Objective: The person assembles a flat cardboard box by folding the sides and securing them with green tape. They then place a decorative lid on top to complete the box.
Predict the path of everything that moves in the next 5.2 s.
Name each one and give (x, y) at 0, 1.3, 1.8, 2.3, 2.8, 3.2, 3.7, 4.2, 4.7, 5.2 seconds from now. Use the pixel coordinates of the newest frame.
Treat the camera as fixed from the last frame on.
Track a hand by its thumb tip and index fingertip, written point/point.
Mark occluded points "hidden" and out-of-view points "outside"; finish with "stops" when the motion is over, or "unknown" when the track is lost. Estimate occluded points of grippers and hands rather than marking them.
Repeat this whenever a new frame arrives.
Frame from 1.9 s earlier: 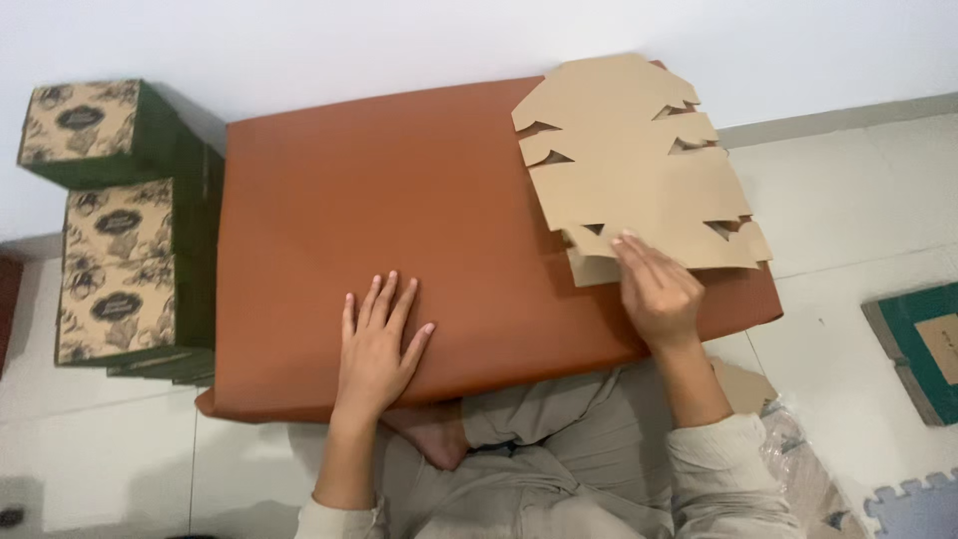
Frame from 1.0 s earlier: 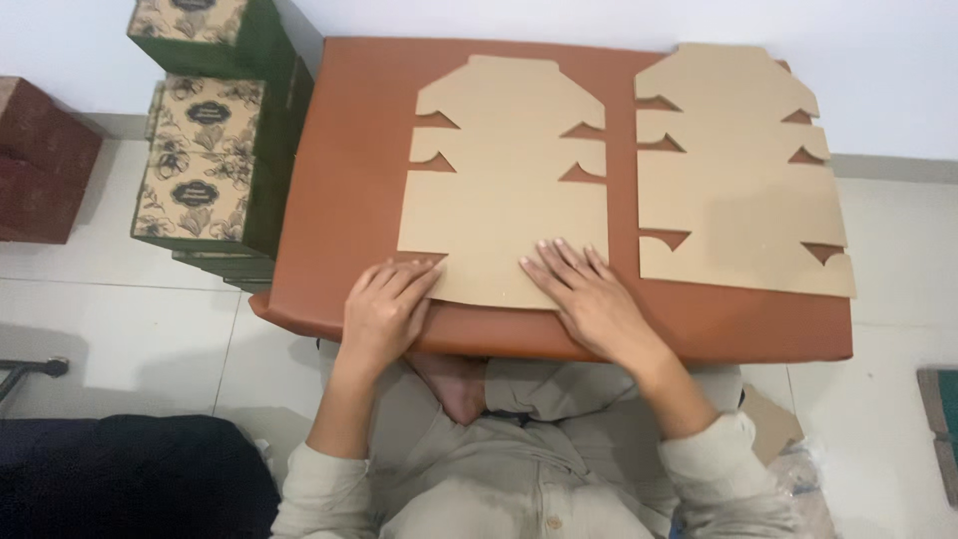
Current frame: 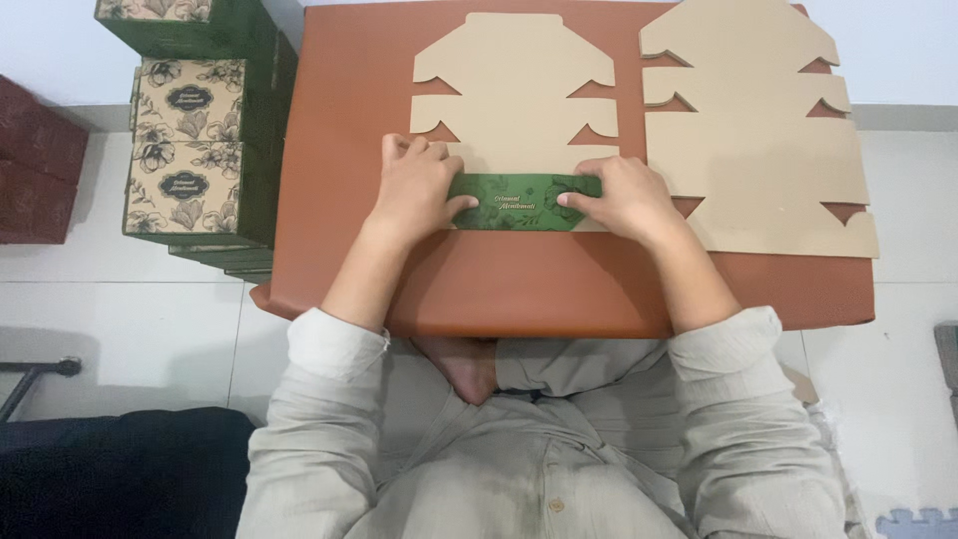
die-cut cardboard box blank with green printed side: (516, 142) (513, 137) (525, 225) (529, 220) (532, 184) stops
left hand: (468, 205)/(456, 177) (474, 276)/(474, 214) (434, 322)/(462, 281) (426, 303)/(449, 287) (444, 175)/(438, 176) (445, 182)/(413, 155) (501, 266)/(512, 232) (502, 281)/(495, 229) (472, 279)/(458, 233) (461, 248)/(455, 233)
right hand: (569, 195)/(576, 191) (537, 273)/(546, 208) (570, 331)/(565, 288) (601, 306)/(574, 290) (598, 175)/(589, 181) (585, 179)/(590, 167) (582, 181)/(578, 143) (501, 285)/(516, 224) (585, 283)/(605, 230) (554, 229)/(553, 147)

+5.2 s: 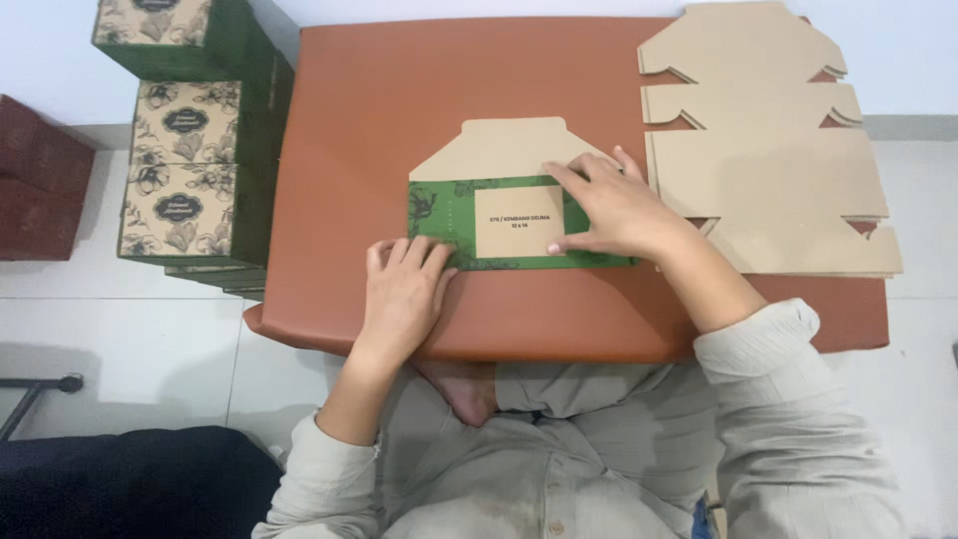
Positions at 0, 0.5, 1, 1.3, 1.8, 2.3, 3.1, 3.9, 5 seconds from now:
die-cut cardboard box blank with green printed side: (519, 207) (512, 206) (507, 182) (511, 176) (502, 232) (504, 208) (501, 204) (503, 201) (505, 162)
left hand: (455, 271)/(450, 256) (448, 298)/(466, 280) (408, 279)/(430, 224) (430, 313)/(430, 250) (520, 436)/(527, 363) (447, 323)/(456, 266) (473, 277)/(475, 272) (461, 278)/(456, 278) (481, 277)/(475, 273)
right hand: (549, 253)/(548, 169) (590, 234)/(583, 234) (629, 221)/(616, 229) (669, 184)/(640, 164) (569, 365)/(518, 291) (562, 270)/(546, 268) (539, 229)/(531, 214) (569, 271)/(576, 263) (561, 270)/(560, 266)

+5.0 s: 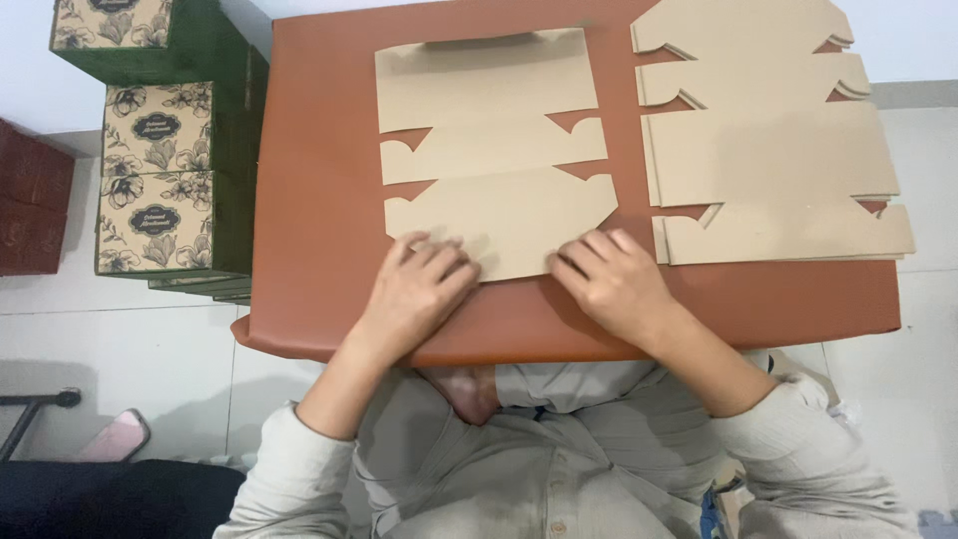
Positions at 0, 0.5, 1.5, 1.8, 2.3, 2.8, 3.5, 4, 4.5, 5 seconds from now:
die-cut cardboard box blank with green printed side: (494, 157) (495, 157) (494, 156) (496, 157) (500, 152) (470, 208) (468, 220) stops
left hand: (474, 280)/(468, 276) (473, 277)/(464, 273) (471, 271)/(451, 255) (463, 270)/(452, 252) (467, 274)/(464, 267) (497, 345)/(488, 261) (511, 336)/(508, 272) (508, 299)/(510, 280) (512, 274)/(494, 260) (507, 268)/(485, 262)
right hand: (558, 268)/(557, 264) (541, 263)/(543, 267) (516, 266)/(521, 222) (551, 262)/(536, 233) (533, 275)/(519, 245) (594, 248)/(599, 263) (590, 286)/(577, 275) (578, 293)/(575, 285) (573, 270)/(580, 265) (523, 275)/(564, 221)

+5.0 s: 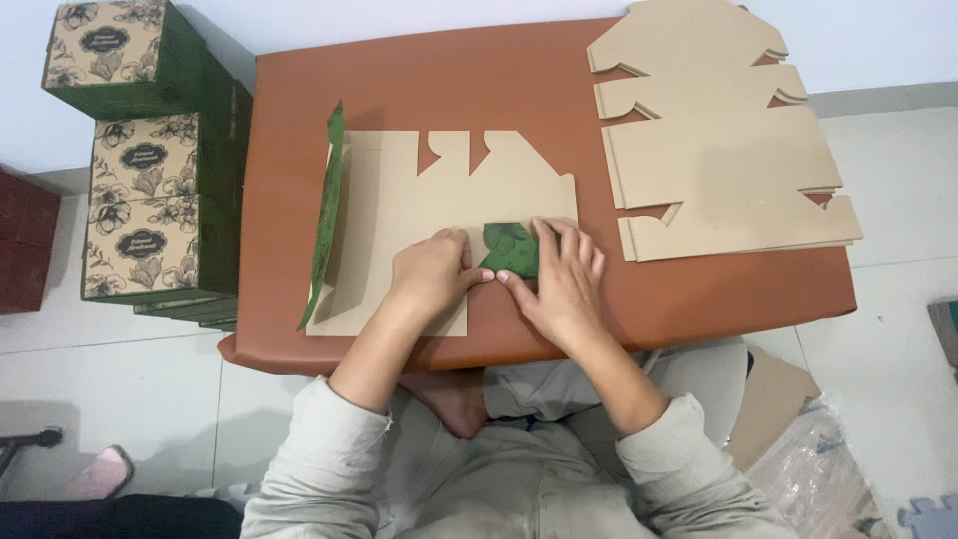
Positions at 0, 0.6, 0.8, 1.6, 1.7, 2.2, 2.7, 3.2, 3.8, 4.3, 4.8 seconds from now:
die-cut cardboard box blank with green printed side: (443, 225) (443, 223) (452, 220) (451, 249) (451, 249) (450, 246) (448, 244) (446, 247) (444, 226) (448, 236) (451, 236)
left hand: (485, 272)/(464, 267) (466, 280)/(463, 260) (468, 341)/(465, 263) (474, 363)/(472, 314) (472, 363)/(471, 314) (447, 285)/(439, 281) (444, 302)/(420, 295) (436, 302)/(426, 295) (425, 382)/(410, 283) (411, 373)/(402, 310) (379, 307)/(381, 302)
right hand: (500, 277)/(535, 224) (551, 279)/(540, 246) (550, 274)/(542, 269) (518, 314)/(491, 308) (518, 316)/(491, 310) (478, 296)/(489, 294) (452, 299)/(476, 256) (484, 292)/(476, 250) (519, 273)/(512, 264) (481, 369)/(490, 306) (448, 299)/(451, 294)

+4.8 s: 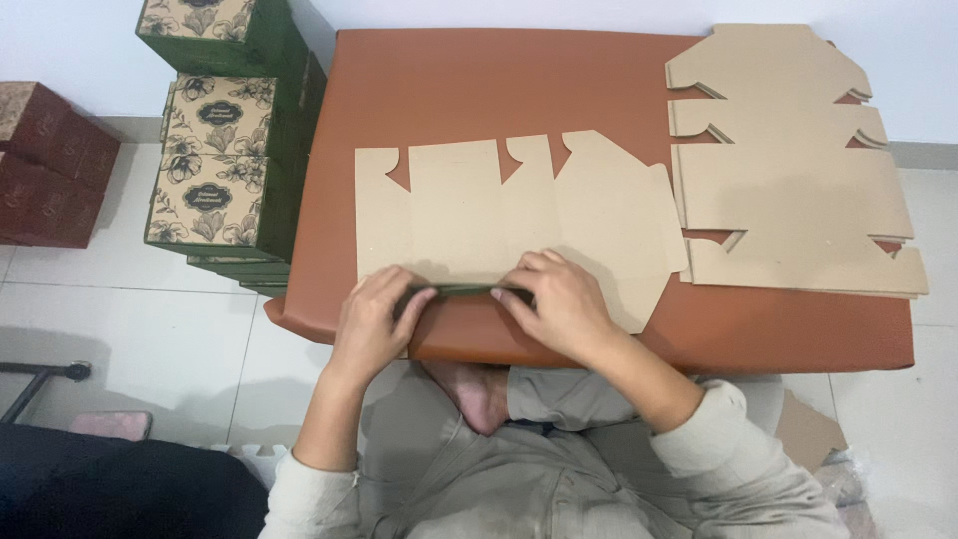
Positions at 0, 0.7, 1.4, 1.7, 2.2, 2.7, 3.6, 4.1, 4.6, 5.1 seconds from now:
die-cut cardboard box blank with green printed side: (512, 234) (509, 235) (509, 236) (513, 236) (494, 235) (516, 194) (520, 194) (518, 195) (523, 200) (440, 192)
left hand: (430, 292)/(432, 288) (436, 294)/(410, 288) (433, 296)/(408, 258) (427, 296)/(409, 258) (374, 360)/(393, 322) (394, 295)/(425, 280) (385, 262)/(373, 252) (380, 265)/(363, 239) (379, 271)/(363, 230) (313, 334)/(311, 259)
right hand: (501, 295)/(502, 291) (515, 303)/(523, 257) (490, 321)/(478, 298) (514, 322)/(505, 297) (500, 293)/(485, 282) (563, 253)/(540, 261) (425, 251)/(432, 249) (400, 264)/(422, 233) (415, 260)/(416, 232) (526, 296)/(479, 303)

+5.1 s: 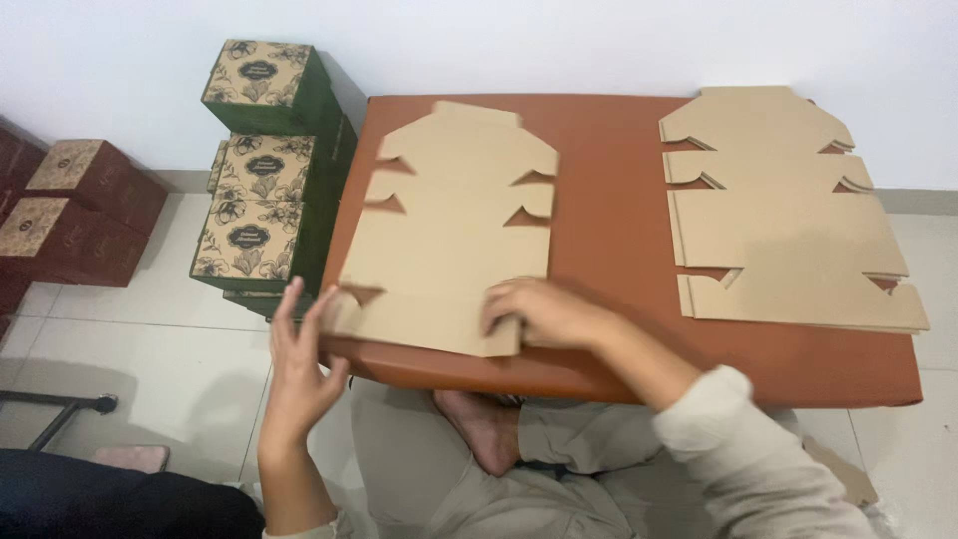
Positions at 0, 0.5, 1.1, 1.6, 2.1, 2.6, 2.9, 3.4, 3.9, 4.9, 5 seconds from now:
die-cut cardboard box blank with green printed side: (452, 232) (505, 210) (526, 248) (483, 270) (475, 274) (476, 270) (480, 271) (493, 270) (508, 261) stops
left hand: (332, 361)/(335, 291) (533, 403)/(542, 356) (522, 403)/(521, 304) (569, 362)/(557, 325) (567, 324)/(555, 313) (567, 322)/(558, 313) (562, 396)/(573, 318) (482, 341)/(514, 330) (508, 323)/(497, 276) (504, 315)/(487, 266) (503, 316)/(486, 267)
right hand: (531, 327)/(487, 333) (640, 251)/(630, 237) (570, 402)/(555, 343) (611, 319)/(607, 308) (584, 316)/(631, 247) (614, 314)/(635, 258) (611, 331)/(637, 252) (640, 343)/(616, 362) (569, 325)/(594, 332) (533, 318)/(554, 261) (552, 321)/(569, 266)

